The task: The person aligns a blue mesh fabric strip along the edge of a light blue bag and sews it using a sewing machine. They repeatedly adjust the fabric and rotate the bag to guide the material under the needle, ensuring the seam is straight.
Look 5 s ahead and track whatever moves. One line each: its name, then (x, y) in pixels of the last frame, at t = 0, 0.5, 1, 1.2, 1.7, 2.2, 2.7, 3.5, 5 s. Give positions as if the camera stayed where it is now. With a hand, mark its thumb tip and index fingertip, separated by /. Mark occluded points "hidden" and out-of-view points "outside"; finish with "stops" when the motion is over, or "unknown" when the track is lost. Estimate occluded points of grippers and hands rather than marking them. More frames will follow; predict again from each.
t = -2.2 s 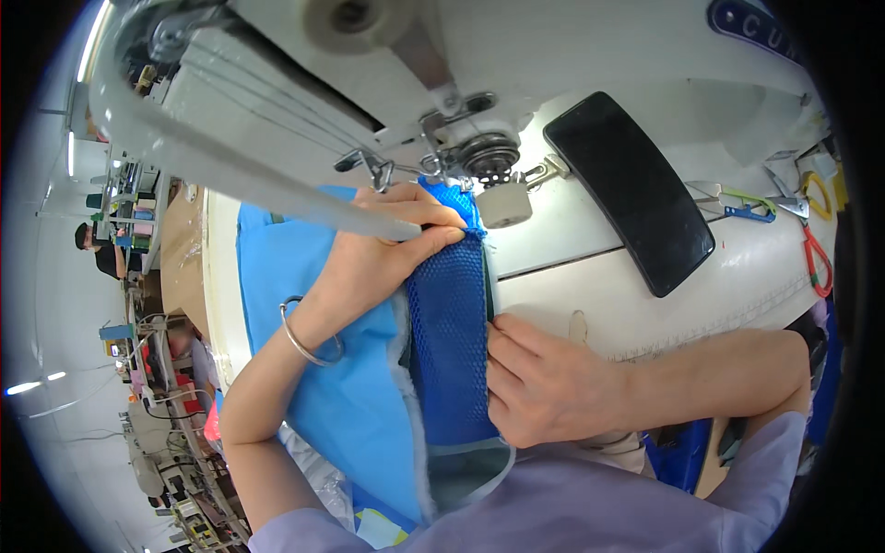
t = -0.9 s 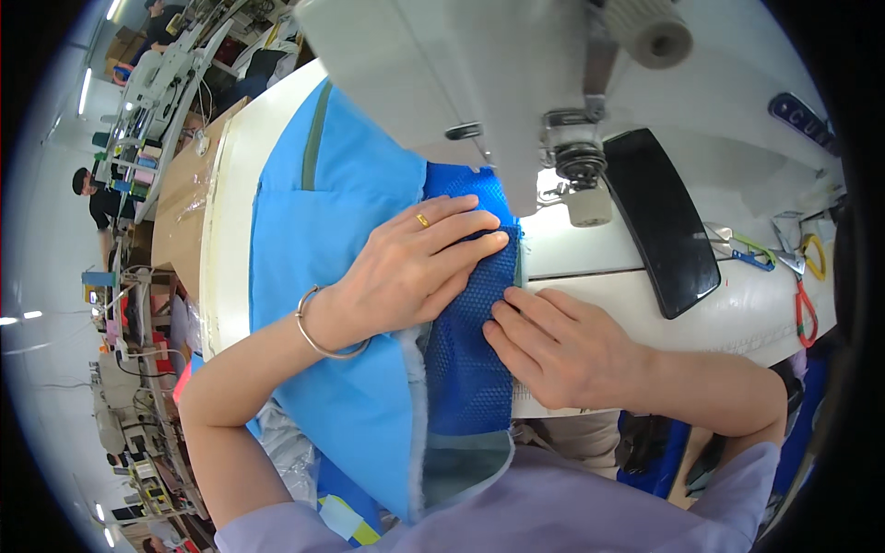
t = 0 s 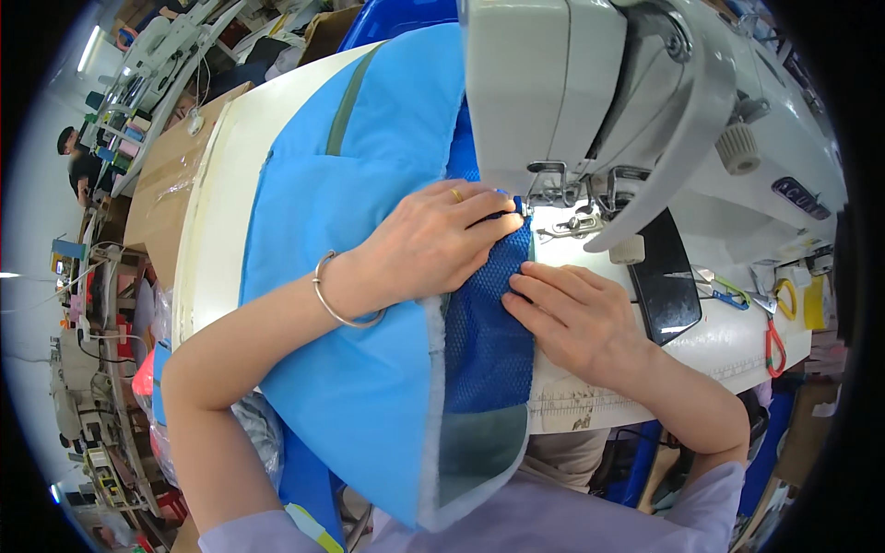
light blue bag with mesh panels: (394, 304) (400, 306) (400, 301) (392, 325) (373, 347) (367, 318) (371, 319) (357, 311) (362, 300)
left hand: (485, 242)/(510, 226) (481, 246)/(509, 222) (480, 230)/(509, 203) (461, 254)/(502, 212) (396, 447)/(407, 429) (362, 222)/(374, 197) (473, 307)/(507, 307) (484, 334)/(475, 328) (477, 323)/(466, 322)
right hand: (531, 323)/(517, 298) (529, 326)/(515, 302) (529, 316)/(515, 287) (535, 315)/(519, 285) (470, 462)/(457, 439) (439, 476)/(436, 463) (436, 516)/(431, 502) (496, 435)/(494, 407) (505, 373)/(493, 345)

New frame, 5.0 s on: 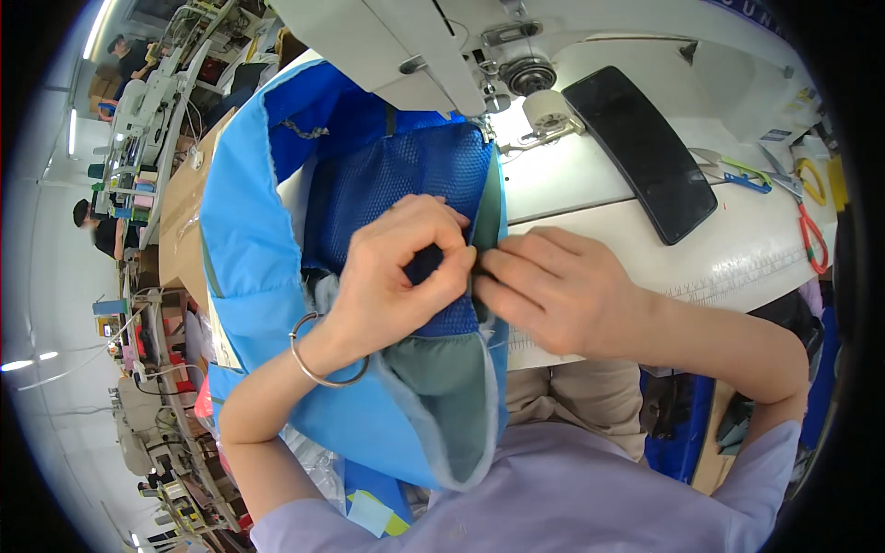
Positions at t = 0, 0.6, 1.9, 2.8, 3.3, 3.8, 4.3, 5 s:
light blue bag with mesh panels: (346, 256) (375, 251) (350, 257) (343, 266) (354, 263) (357, 230) (350, 212) (351, 242)
left hand: (463, 254)/(450, 255) (423, 235)/(419, 242) (471, 275)/(463, 272) (465, 275)/(491, 254) (490, 281)/(514, 254) (485, 209)/(513, 182) (470, 188)/(495, 166) (441, 250)/(487, 221)
right hand: (510, 304)/(485, 274) (481, 326)/(480, 289) (512, 340)/(509, 319) (510, 329)/(507, 309) (557, 329)/(538, 305) (550, 254)/(535, 235) (534, 244)/(523, 217) (516, 386)/(523, 369)

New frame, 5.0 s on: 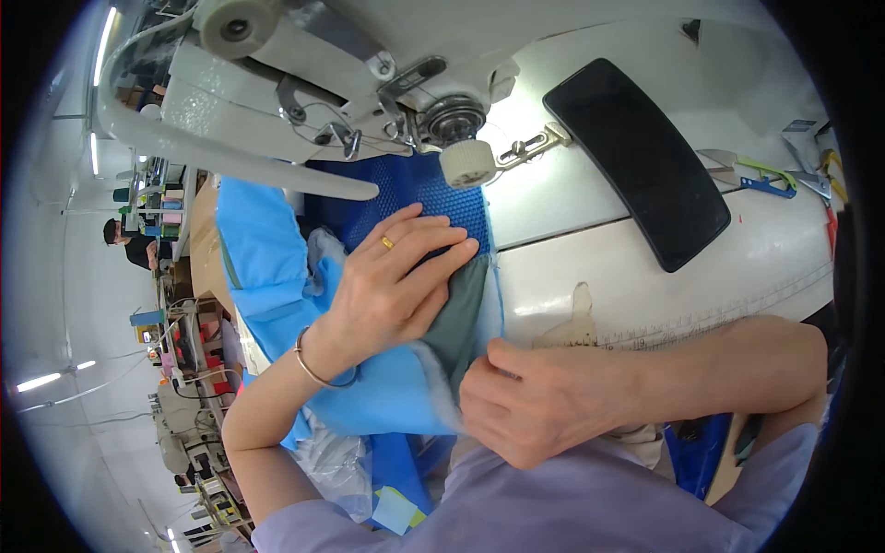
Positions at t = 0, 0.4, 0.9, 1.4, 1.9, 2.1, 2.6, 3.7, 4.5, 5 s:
light blue bag with mesh panels: (339, 276) (335, 275) (343, 277) (348, 270) (340, 241) (339, 240) (333, 236) (353, 247) (205, 367) (376, 297)
left hand: (431, 274)/(473, 246) (452, 258)/(471, 240) (460, 265)/(468, 240) (464, 279)/(487, 247) (457, 239)/(482, 205) (460, 239)/(476, 210) (460, 207)/(477, 180) (329, 201)/(332, 163) (100, 413)/(95, 372) (277, 388)/(298, 375)
right hand: (502, 410)/(509, 395) (516, 361)/(519, 339) (518, 262)/(521, 253) (539, 261)/(532, 252) (518, 371)/(490, 353) (511, 371)/(492, 351) (511, 335)/(504, 324) (512, 311)/(507, 291) (398, 431)/(389, 381) (443, 448)/(453, 427)

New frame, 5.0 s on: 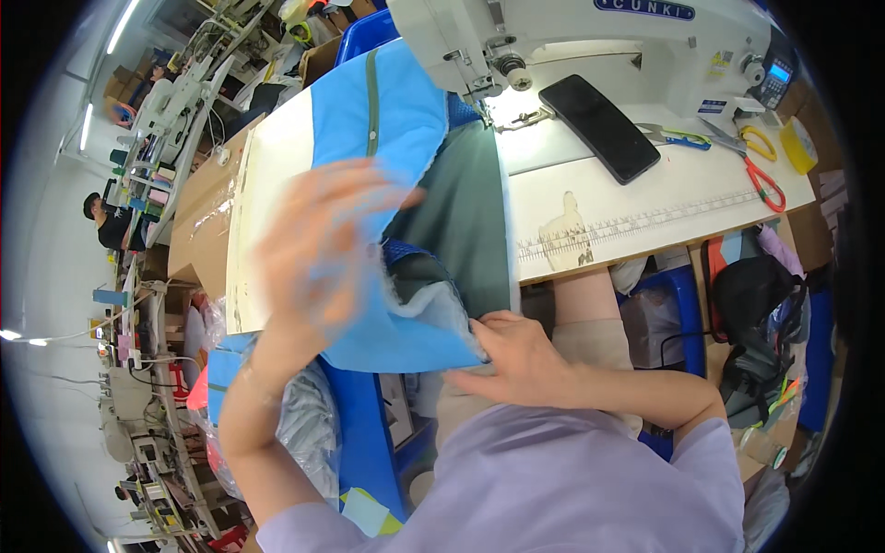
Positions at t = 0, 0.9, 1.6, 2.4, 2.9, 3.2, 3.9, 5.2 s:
light blue bag with mesh panels: (408, 221) (421, 211) (411, 205) (421, 225) (422, 258) (418, 263) (424, 253) (403, 217)
left hand: (356, 217)/(394, 191) (503, 263)/(532, 265) (476, 220)/(510, 190) (394, 165)/(425, 140) (482, 205)/(506, 205) (479, 212)/(486, 211) (463, 207)/(494, 212) (482, 236)/(523, 199)
right hand: (454, 378)/(463, 356) (487, 439)/(497, 422) (506, 438)/(497, 429) (482, 409)/(481, 388) (486, 442)/(479, 425) (516, 457)/(516, 438) (508, 464)/(500, 447) (509, 424)/(497, 414)

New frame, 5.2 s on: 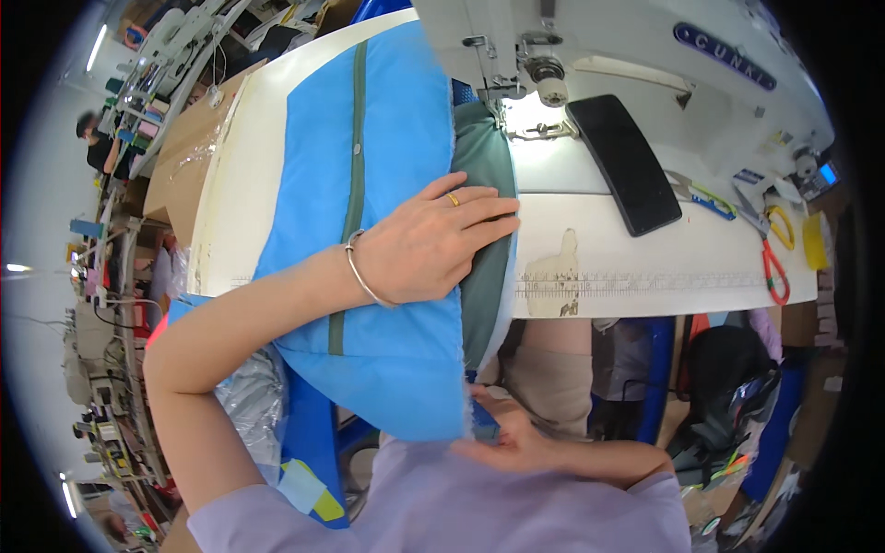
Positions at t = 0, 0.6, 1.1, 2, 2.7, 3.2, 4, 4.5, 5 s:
light blue bag with mesh panels: (376, 214) (379, 177) (345, 253) (384, 229) (385, 261) (375, 270) (381, 246) (376, 239) (386, 233)
left hand: (461, 249)/(517, 219) (458, 230)/(504, 206) (264, 180)/(262, 180) (469, 227)/(481, 186) (460, 198)/(494, 201) (467, 240)/(481, 245) (466, 337)/(494, 326) (460, 273)/(490, 207) (476, 258)/(504, 203)
right hand: (448, 455)/(439, 442) (447, 431)/(431, 415) (436, 471)/(419, 464) (462, 348)/(468, 344) (408, 416)/(431, 426) (406, 419)/(436, 423) (422, 415)/(438, 415) (424, 407)/(423, 401) (446, 421)/(446, 409)

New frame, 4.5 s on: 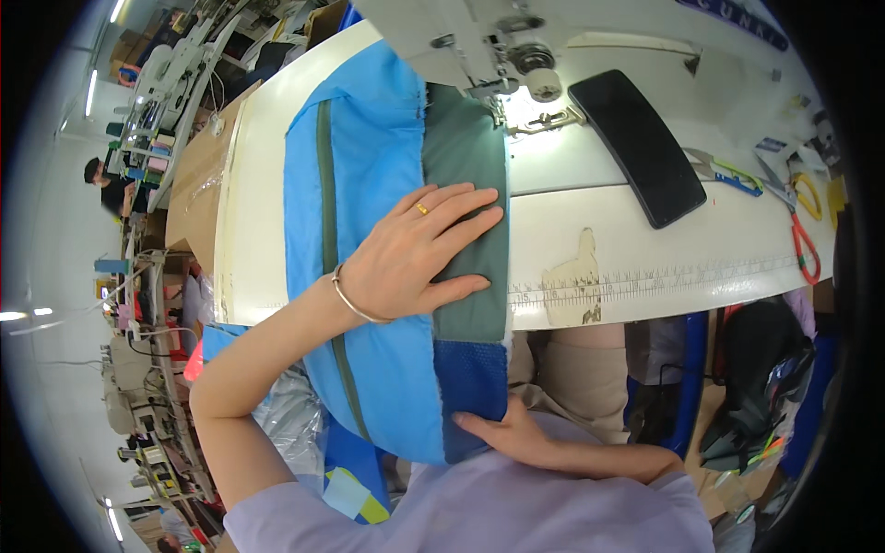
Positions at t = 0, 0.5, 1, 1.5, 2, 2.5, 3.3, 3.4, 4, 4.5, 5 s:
light blue bag with mesh panels: (387, 256) (397, 249) (404, 237) (409, 252) (404, 254) (398, 248) (406, 220) (405, 218) (355, 230) (377, 245) (384, 252)
left hand: (476, 283)/(499, 211) (492, 265)/(514, 205) (488, 223)/(511, 181) (440, 224)/(468, 191) (448, 231)/(487, 211) (456, 236)/(498, 209) (471, 178)/(508, 167) (464, 160)/(497, 146) (256, 203)/(275, 193) (280, 401)/(264, 361) (433, 318)/(478, 285)
right hand: (454, 416)/(454, 409) (476, 430)/(476, 417) (469, 375)/(469, 365) (398, 433)/(443, 415) (450, 412)/(484, 404) (464, 408)/(497, 412) (487, 357)/(483, 366) (486, 349)/(486, 364) (451, 355)/(454, 335) (457, 433)/(447, 419) (471, 425)/(463, 413)

